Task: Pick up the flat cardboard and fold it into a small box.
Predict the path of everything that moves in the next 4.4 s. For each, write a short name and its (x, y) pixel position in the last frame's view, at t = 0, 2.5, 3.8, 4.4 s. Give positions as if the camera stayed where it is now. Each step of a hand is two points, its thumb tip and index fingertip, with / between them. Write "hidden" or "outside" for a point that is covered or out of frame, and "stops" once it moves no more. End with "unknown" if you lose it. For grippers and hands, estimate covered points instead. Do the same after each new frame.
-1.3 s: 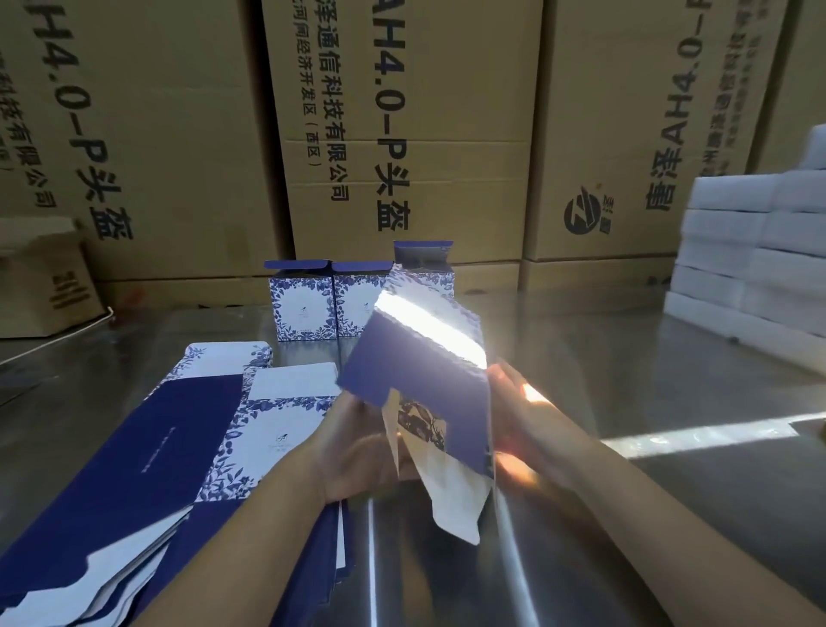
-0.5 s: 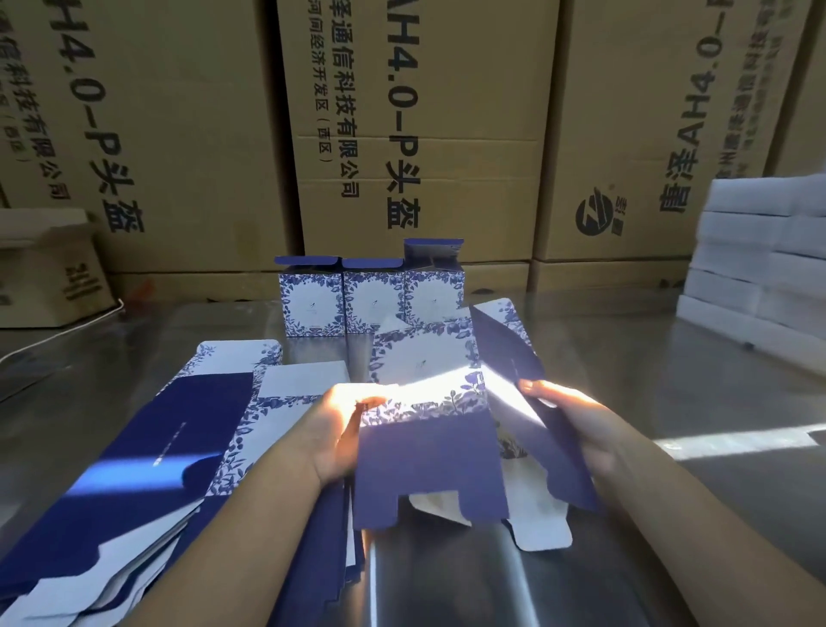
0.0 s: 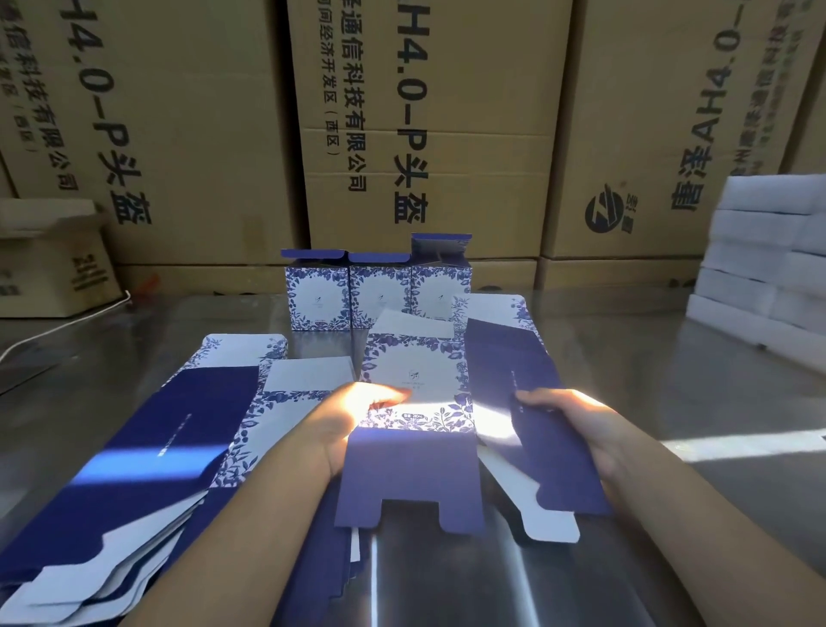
blue and white floral cardboard box: (465, 416) (480, 351) (473, 369) (478, 357)
left hand: (397, 401)/(412, 406) (458, 401)/(464, 325) (481, 431)/(472, 360) (492, 430)/(476, 352)
right hand: (512, 405)/(518, 418) (459, 446)/(470, 356) (472, 397)/(461, 346) (469, 395)/(456, 366)

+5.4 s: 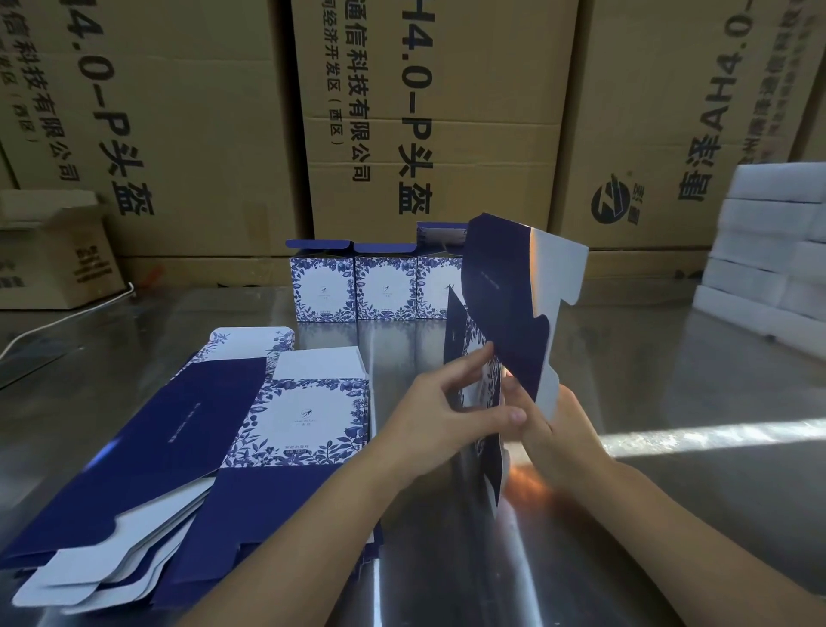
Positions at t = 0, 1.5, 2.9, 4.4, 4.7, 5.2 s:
blue and white floral cardboard box: (501, 346) (472, 360) (503, 336) (498, 350) (494, 344) (470, 349)
left hand: (514, 415)/(489, 341) (415, 390)/(408, 327) (465, 366)/(452, 299) (471, 399)/(474, 328) (480, 391)/(464, 309) (436, 357)/(425, 298)
right hand: (503, 373)/(481, 381) (547, 372)/(532, 333) (517, 346)/(500, 330) (498, 349)/(487, 335) (507, 342)/(490, 337) (518, 351)/(520, 323)

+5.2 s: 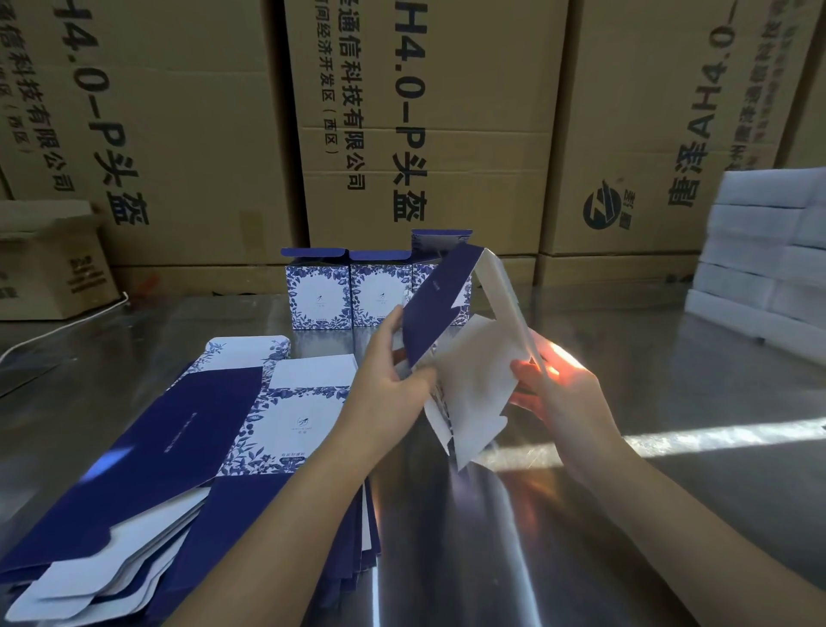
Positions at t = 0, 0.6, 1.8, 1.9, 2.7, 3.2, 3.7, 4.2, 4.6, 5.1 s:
blue and white floral cardboard box: (465, 356) (476, 380) (466, 395) (466, 395) (466, 395) (464, 393) (464, 392) (462, 394) (461, 399) (464, 411)
left hand: (432, 364)/(419, 306) (422, 332)/(420, 289) (413, 354)/(443, 355) (429, 363)/(440, 358) (430, 370)/(438, 342) (435, 375)/(425, 369) (434, 454)/(457, 339) (441, 388)/(447, 339) (419, 368)/(435, 344) (449, 372)/(457, 365)
right hand: (512, 357)/(514, 329) (545, 374)/(559, 334) (517, 374)/(515, 360) (520, 374)/(511, 357) (525, 380)/(504, 342) (516, 438)/(508, 329) (513, 424)/(507, 330) (491, 402)/(504, 335) (509, 374)/(515, 354) (503, 375)/(496, 359)

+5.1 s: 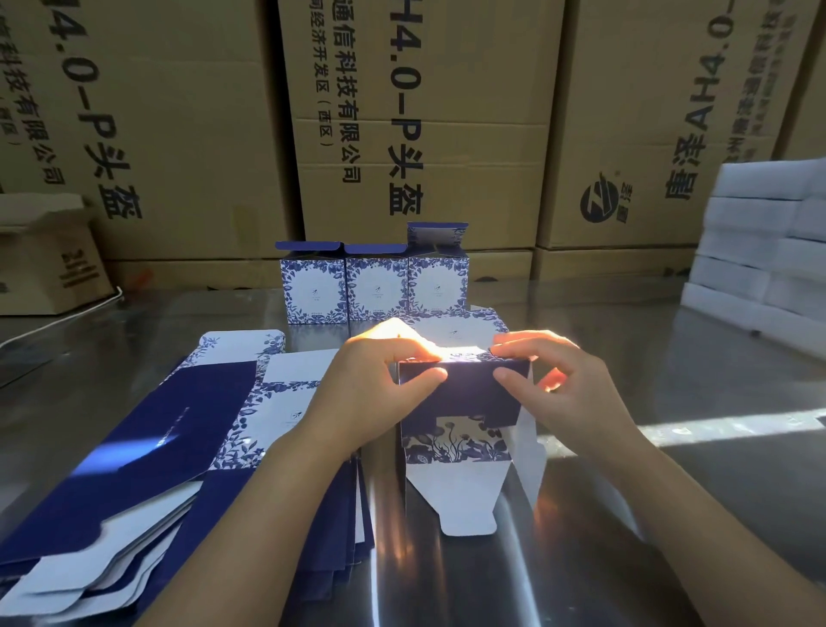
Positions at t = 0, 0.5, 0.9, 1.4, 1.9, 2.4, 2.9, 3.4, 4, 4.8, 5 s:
blue and white floral cardboard box: (458, 403) (463, 408) (468, 409) (468, 411) (459, 398) (459, 395) (457, 393) (458, 393) (464, 399) (443, 380) (442, 374)
left hand: (443, 364)/(451, 357) (463, 364)/(462, 370) (476, 368)/(485, 361) (468, 366)/(478, 363) (415, 361)/(421, 353) (409, 355)/(413, 352) (415, 360)/(422, 357) (436, 356)/(437, 362) (451, 353)/(446, 362) (409, 345)/(414, 345) (410, 327)/(400, 303)
right hand: (497, 367)/(491, 351) (485, 371)/(484, 358) (484, 370)/(480, 362) (483, 375)/(479, 368) (507, 363)/(500, 355) (508, 353)/(501, 353) (513, 360)/(510, 354) (501, 365)/(500, 350) (484, 358)/(486, 363) (527, 357)/(500, 357) (507, 380)/(500, 409)

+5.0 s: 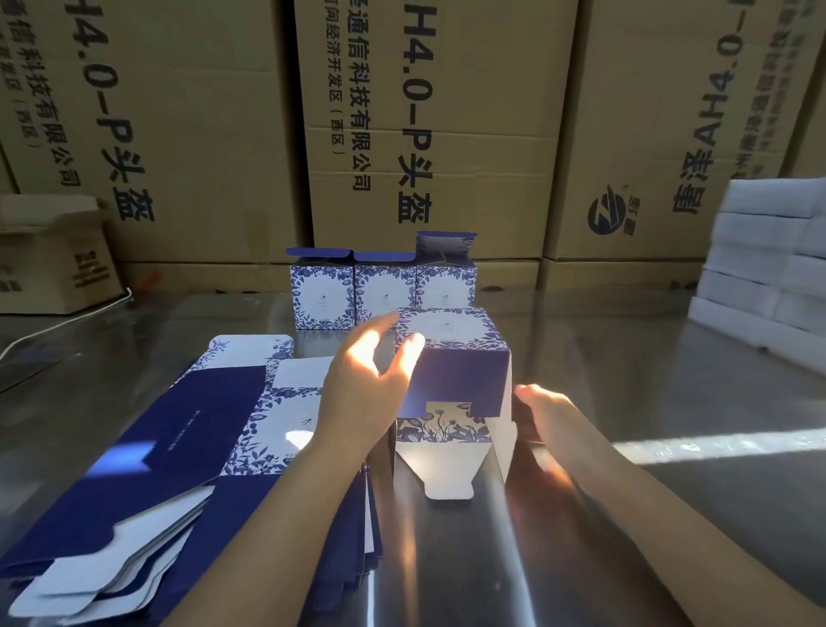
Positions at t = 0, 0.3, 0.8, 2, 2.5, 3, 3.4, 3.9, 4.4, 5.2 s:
blue and white floral cardboard box: (452, 384) (455, 370) (461, 328) (471, 339) (444, 346) (479, 376) (480, 385) (469, 405) (466, 405) (449, 396)
left hand: (422, 337)/(412, 313) (382, 371)/(403, 314) (417, 338)/(392, 293) (483, 413)/(465, 347) (455, 383)/(403, 360) (447, 406)/(401, 403) (459, 402)/(424, 377) (459, 370)/(458, 369) (475, 377)/(471, 359) (457, 366)/(450, 350)
right hand: (516, 392)/(508, 421) (528, 405)/(499, 361) (523, 367)/(502, 330) (515, 379)/(504, 355) (493, 389)/(473, 376) (538, 377)/(506, 377) (535, 382)/(500, 376) (538, 405)/(497, 388) (503, 381)/(499, 363) (464, 373)/(458, 356)

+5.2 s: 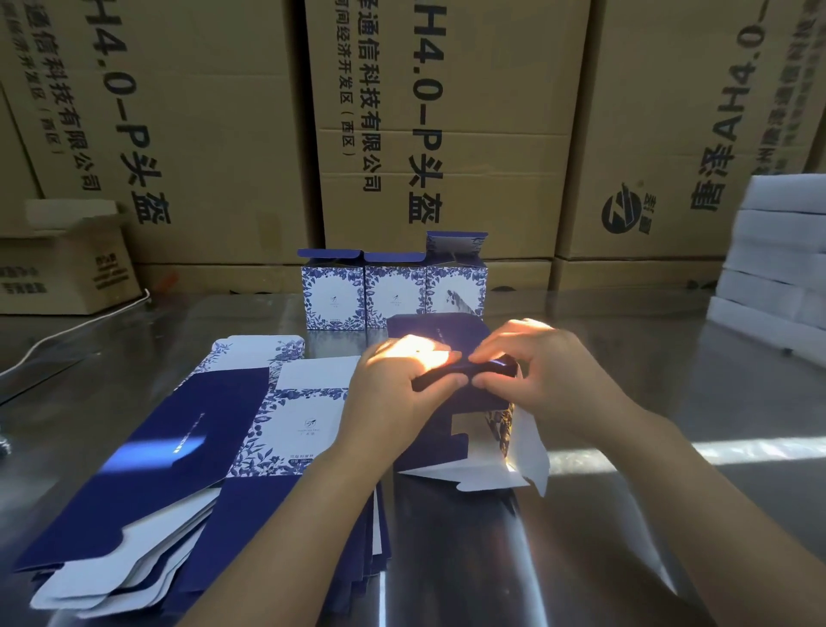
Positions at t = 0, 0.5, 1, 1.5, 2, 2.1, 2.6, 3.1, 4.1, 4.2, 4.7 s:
blue and white floral cardboard box: (458, 398) (452, 394) (456, 396) (454, 394) (462, 394) (462, 394) (463, 399) (467, 399) (479, 403) stops
left hand: (466, 368)/(459, 351) (457, 368)/(455, 347) (458, 368)/(460, 351) (454, 374)/(460, 352) (451, 375)/(465, 354) (443, 376)/(465, 352) (428, 379)/(469, 362) (436, 386)/(470, 344) (469, 373)/(471, 363) (468, 372)/(465, 372) (470, 374)/(468, 362)
right hand: (473, 375)/(468, 358) (486, 374)/(476, 351) (508, 375)/(499, 356) (522, 371)/(526, 376) (487, 376)/(495, 373) (490, 375)/(499, 376) (477, 371)/(476, 367) (480, 371)/(478, 368) (497, 341)/(481, 362) stops

